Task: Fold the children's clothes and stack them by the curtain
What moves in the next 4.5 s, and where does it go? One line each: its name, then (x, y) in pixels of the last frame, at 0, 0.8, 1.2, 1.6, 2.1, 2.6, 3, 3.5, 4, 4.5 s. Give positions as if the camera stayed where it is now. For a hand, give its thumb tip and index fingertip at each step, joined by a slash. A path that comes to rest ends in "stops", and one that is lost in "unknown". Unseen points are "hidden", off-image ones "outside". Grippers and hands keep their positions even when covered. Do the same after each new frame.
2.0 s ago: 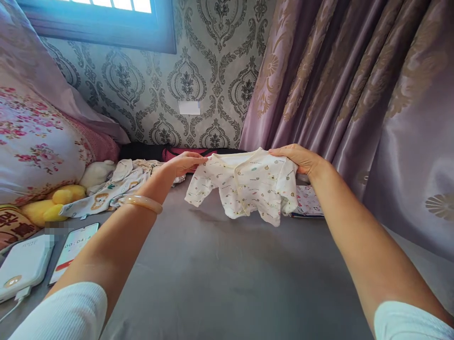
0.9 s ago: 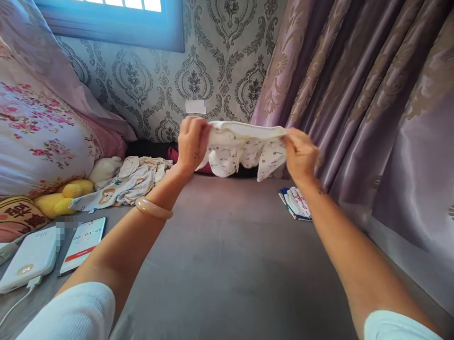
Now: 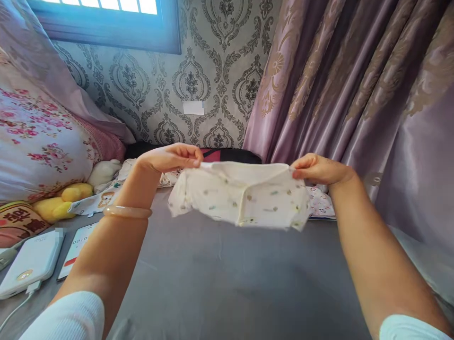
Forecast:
white patterned baby shirt: (243, 196) (234, 202) (228, 231) (227, 232) (228, 224) (236, 171) (236, 180) (235, 169) (241, 169) (230, 184)
left hand: (202, 163)/(198, 162) (200, 152)/(198, 154) (206, 191)/(203, 192) (209, 194)/(207, 196) (208, 191)/(207, 192) (210, 157)/(208, 159) (208, 150)/(207, 152) (204, 142)/(204, 144) (203, 149)/(204, 149) (206, 155)/(208, 154)
right hand: (282, 175)/(281, 176) (285, 169)/(282, 171) (261, 197)/(260, 200) (254, 196)/(252, 198) (252, 193)/(250, 194) (265, 159)/(263, 160) (267, 150)/(264, 150) (273, 148)/(269, 149) (271, 157)/(266, 157) (267, 163)/(263, 163)

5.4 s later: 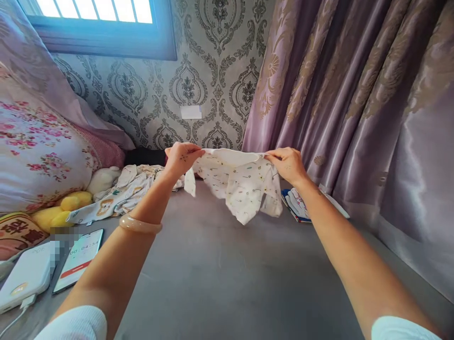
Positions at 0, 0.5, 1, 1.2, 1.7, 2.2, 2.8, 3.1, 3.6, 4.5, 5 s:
white patterned baby shirt: (238, 181) (225, 185) (233, 199) (229, 210) (228, 237) stops
left hand: (203, 151)/(201, 154) (201, 159)/(201, 160) (194, 168)/(194, 167) (189, 167)/(187, 165) (202, 194)/(201, 197) (209, 194)/(207, 197) (206, 207)/(202, 204) (192, 221)/(184, 222) (190, 229)/(183, 229) unknown
right hand: (266, 156)/(262, 156) (266, 163)/(262, 164) (274, 176)/(271, 175) (285, 181)/(280, 179) (259, 198)/(258, 199) (251, 196)/(250, 199) (249, 200)/(250, 204) (264, 205)/(268, 214) (272, 231)/(275, 232) (290, 221)/(285, 221) (230, 205)/(227, 206)

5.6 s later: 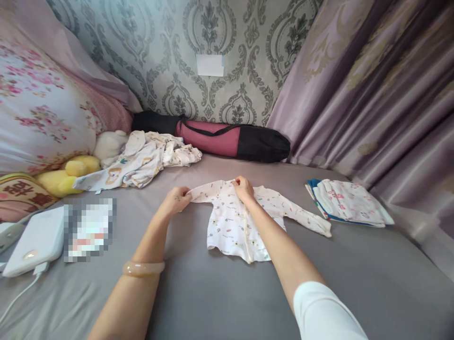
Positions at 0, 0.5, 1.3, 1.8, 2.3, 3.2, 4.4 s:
left hand: (190, 197)/(192, 199) (174, 188)/(171, 188) (239, 223)/(235, 204) (238, 225)/(234, 205) (269, 245)/(274, 237) (290, 256)/(296, 260) (258, 175)/(255, 181)
right hand: (233, 182)/(234, 184) (234, 182)/(233, 183) (265, 187)/(263, 188) (281, 185)/(276, 183) (325, 220)/(324, 222) unknown

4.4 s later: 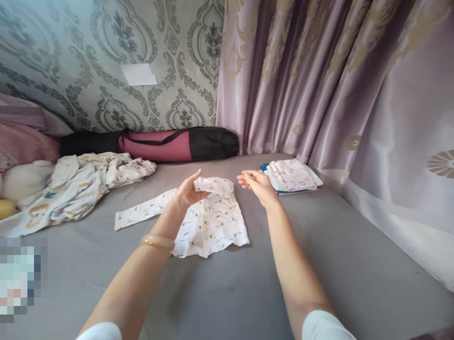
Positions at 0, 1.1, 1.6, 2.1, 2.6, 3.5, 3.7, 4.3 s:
left hand: (204, 171)/(205, 178) (195, 194)/(197, 188) (193, 191)/(191, 189) (190, 192)/(189, 187) (192, 191)/(194, 186) (188, 193)/(192, 187) (188, 192)/(189, 188) (212, 201)/(211, 191)
right hand: (245, 174)/(242, 174) (232, 182)/(224, 182) (232, 183)/(227, 183) (232, 184)/(229, 184) (215, 193)/(215, 186) (217, 196)/(224, 186) unknown

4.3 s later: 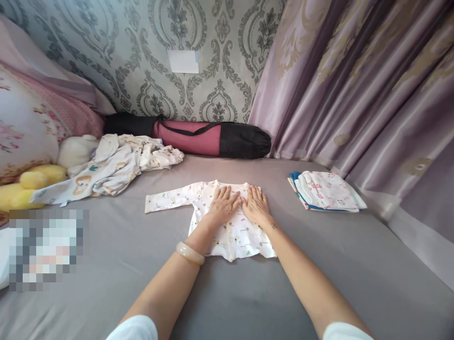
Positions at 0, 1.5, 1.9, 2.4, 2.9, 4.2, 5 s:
left hand: (238, 202)/(236, 192) (152, 202)/(139, 200) (149, 202)/(140, 203) (154, 200)/(151, 203) (150, 195)/(145, 195) (217, 190)/(218, 184) (207, 202)/(210, 185)

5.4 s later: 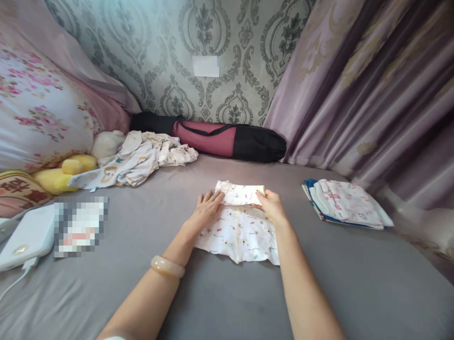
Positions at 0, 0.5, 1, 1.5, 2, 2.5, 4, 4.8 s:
left hand: (222, 205)/(225, 194) (218, 187)/(222, 183) (218, 186)/(220, 185) (216, 182)/(220, 180) (215, 185)/(221, 179) (213, 183)/(218, 177) (210, 212)/(207, 210) (211, 240)/(217, 221)

